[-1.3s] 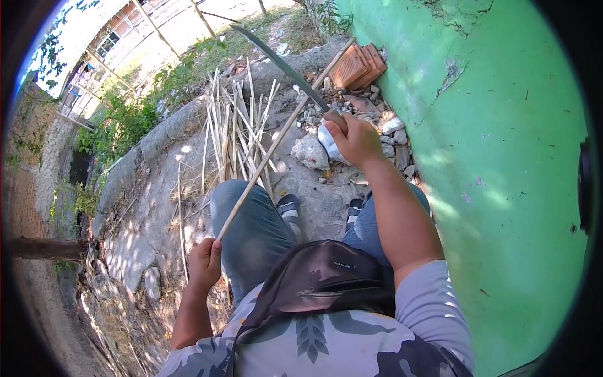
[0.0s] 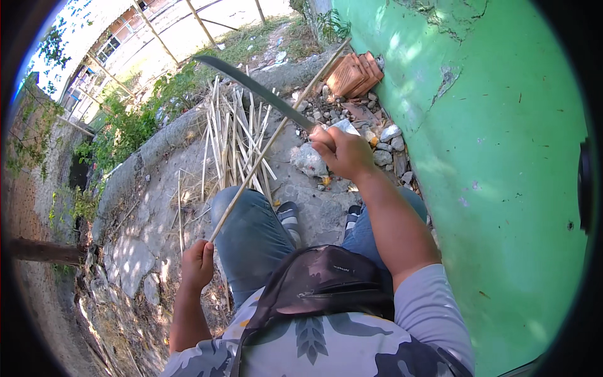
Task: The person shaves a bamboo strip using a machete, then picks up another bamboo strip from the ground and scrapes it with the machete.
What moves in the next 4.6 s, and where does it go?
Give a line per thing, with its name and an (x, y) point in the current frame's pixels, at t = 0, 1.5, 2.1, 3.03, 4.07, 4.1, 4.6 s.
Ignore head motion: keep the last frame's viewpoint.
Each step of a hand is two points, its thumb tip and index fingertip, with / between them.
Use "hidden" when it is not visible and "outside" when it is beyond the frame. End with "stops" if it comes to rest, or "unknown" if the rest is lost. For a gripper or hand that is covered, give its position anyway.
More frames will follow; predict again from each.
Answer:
machete with wooden handle: (272, 98) (265, 106) (271, 103) (248, 140) (290, 71) (280, 80) (306, 77)
long thin bamboo strip: (274, 137) (266, 131) (275, 137) (281, 136) (273, 128) (269, 128) (283, 148)
right hand: (313, 146)/(330, 143) (310, 151)/(326, 146) (312, 148)/(330, 144) (300, 166)/(317, 158) (323, 135)/(335, 138) (320, 139)/(332, 140) (331, 129)/(342, 132)

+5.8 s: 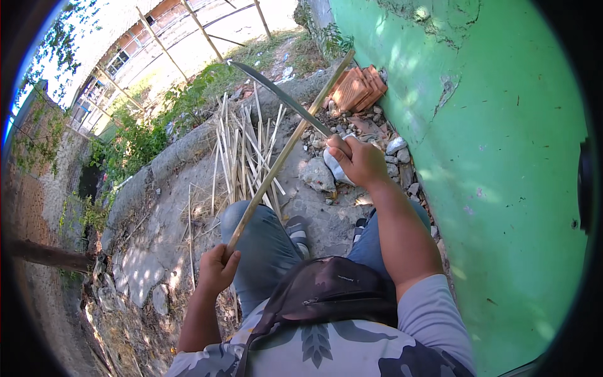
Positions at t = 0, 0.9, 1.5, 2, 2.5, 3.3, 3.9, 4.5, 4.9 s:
machete with wooden handle: (290, 102) (248, 190) (254, 171) (253, 169) (274, 131) (250, 168) (246, 181) (249, 178) (275, 125)
long thin bamboo strip: (285, 153) (277, 138) (279, 137) (276, 130) (292, 144) (281, 139) (277, 135) (283, 138) (294, 144)
left hand: (235, 252)/(230, 259) (240, 236)/(235, 246) (235, 235)/(233, 247) (233, 234)/(232, 247) (239, 234)/(234, 246) (235, 233)/(231, 247) (233, 232)/(233, 246) (234, 234)/(234, 247) (239, 233)/(235, 247)
right hand: (329, 151)/(346, 151) (298, 202)/(316, 187) (308, 185)/(325, 172) (306, 185)/(324, 175) (316, 165)/(335, 163) (298, 184)/(315, 179) (301, 195)/(316, 181) (301, 191)/(316, 179) (314, 165)/(329, 164)

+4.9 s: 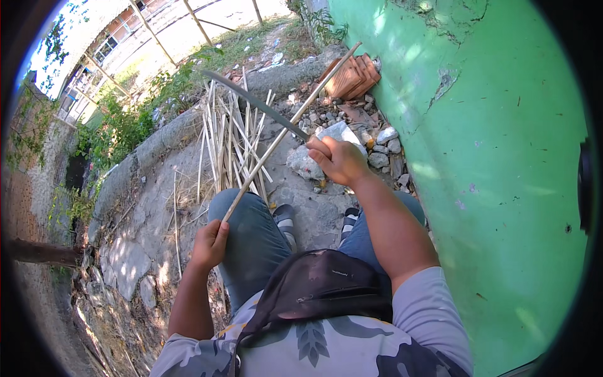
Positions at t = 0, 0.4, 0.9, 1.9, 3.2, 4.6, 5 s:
machete with wooden handle: (267, 109) (280, 90) (246, 132) (230, 182) (254, 124) (254, 140) (233, 192)
long thin bamboo strip: (285, 130) (284, 129) (273, 124) (279, 127) (268, 126) (279, 141) (276, 138)
right hand: (307, 153)/(322, 151) (307, 146)/(321, 143) (295, 172)/(309, 161) (285, 194)/(298, 179) (302, 165)/(319, 158) (300, 169)/(315, 162) (288, 201)/(301, 184)

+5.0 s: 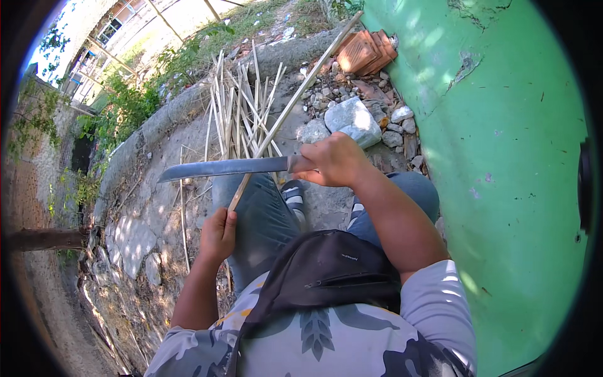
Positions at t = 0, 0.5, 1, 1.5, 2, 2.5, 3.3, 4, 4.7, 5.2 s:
machete with wooden handle: (240, 166) (239, 164) (246, 135) (262, 98) (288, 67) (293, 80) (244, 151) (263, 107) (288, 72) (291, 76)
long thin bamboo strip: (287, 109) (280, 106) (277, 102) (280, 101) (287, 102) (290, 116) stops
left hand: (234, 211)/(229, 221) (233, 210)/(231, 220) (232, 206)/(230, 219) (233, 209)/(230, 222) (236, 209)/(231, 220) (238, 210)/(230, 219) (237, 212)/(229, 220) (248, 217)/(232, 222) stops
right hand: (299, 177)/(313, 159) (309, 165)/(315, 153) (313, 151)/(320, 143) (315, 143)/(326, 136) (335, 130)/(342, 126) (330, 135)/(338, 131) (315, 159)/(317, 150) (322, 142)/(328, 135) (329, 133)/(335, 128) (334, 127)/(336, 122)

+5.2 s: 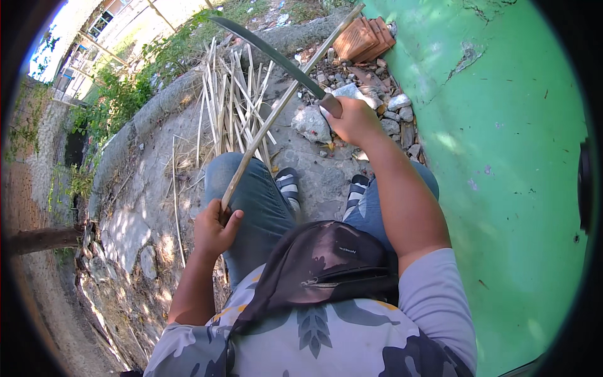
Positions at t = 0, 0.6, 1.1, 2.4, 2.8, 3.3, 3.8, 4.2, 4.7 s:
machete with wooden handle: (284, 63) (286, 71) (297, 56) (237, 148) (260, 93) (295, 50) (293, 51) (239, 130) (228, 155)
right hand: (330, 116)/(331, 110) (329, 123)/(329, 114) (329, 112)/(334, 106) (312, 149)/(310, 136) (322, 135)/(324, 130) (331, 119)/(338, 112) (323, 122)/(328, 116) (315, 144)/(317, 135) (305, 154)/(306, 145)

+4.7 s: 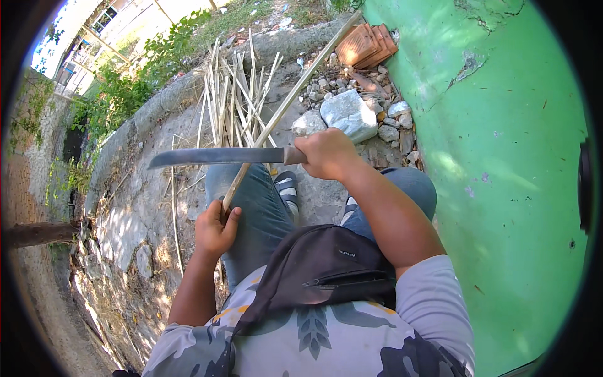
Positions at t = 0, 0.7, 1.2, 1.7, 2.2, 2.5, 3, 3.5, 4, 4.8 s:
machete with wooden handle: (232, 156) (262, 108) (235, 142) (241, 138) (279, 80) (245, 130) (253, 116) (256, 94) (271, 67) (308, 36)
long thin bamboo strip: (284, 107) (294, 113) (290, 102) (284, 101) (290, 106) (293, 104) (293, 110) (258, 122) (262, 130) (267, 114)
left hand: (238, 209)/(224, 217) (246, 217)/(227, 217) (243, 216)/(225, 219) (242, 215)/(224, 217) (244, 215)/(226, 217) (240, 216)/(224, 219) (229, 224)/(214, 229) (186, 241)/(174, 251) (189, 251)/(173, 257) (208, 251)/(192, 254)
right hand: (308, 158)/(310, 148) (320, 144)/(324, 136) (314, 154)/(316, 148) (316, 150)/(318, 142) (325, 133)/(330, 126) (320, 147)/(321, 139) (330, 133)/(336, 127) (327, 128)/(335, 124) (335, 115)/(344, 115) (349, 106)/(352, 99)

